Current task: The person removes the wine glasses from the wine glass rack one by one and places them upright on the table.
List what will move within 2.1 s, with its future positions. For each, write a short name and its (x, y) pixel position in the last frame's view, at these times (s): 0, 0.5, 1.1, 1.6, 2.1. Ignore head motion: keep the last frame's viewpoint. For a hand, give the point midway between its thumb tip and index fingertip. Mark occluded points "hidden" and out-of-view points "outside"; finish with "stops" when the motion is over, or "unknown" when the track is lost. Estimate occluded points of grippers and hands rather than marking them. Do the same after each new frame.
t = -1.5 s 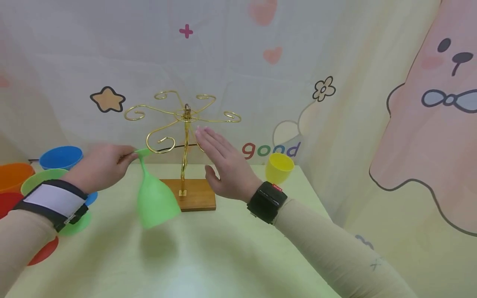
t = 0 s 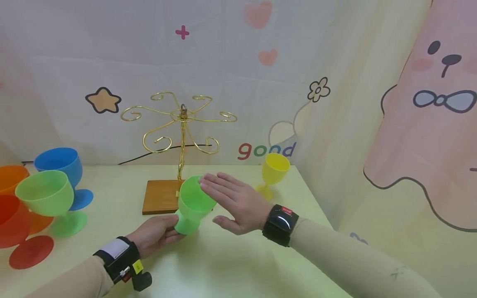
small green plastic wine glass: (194, 204) (192, 202) (192, 205) (251, 191) (293, 199)
left hand: (189, 213) (189, 212) (187, 215) (169, 195) (160, 191)
right hand: (214, 199) (205, 207) (205, 209) (256, 190) (290, 195)

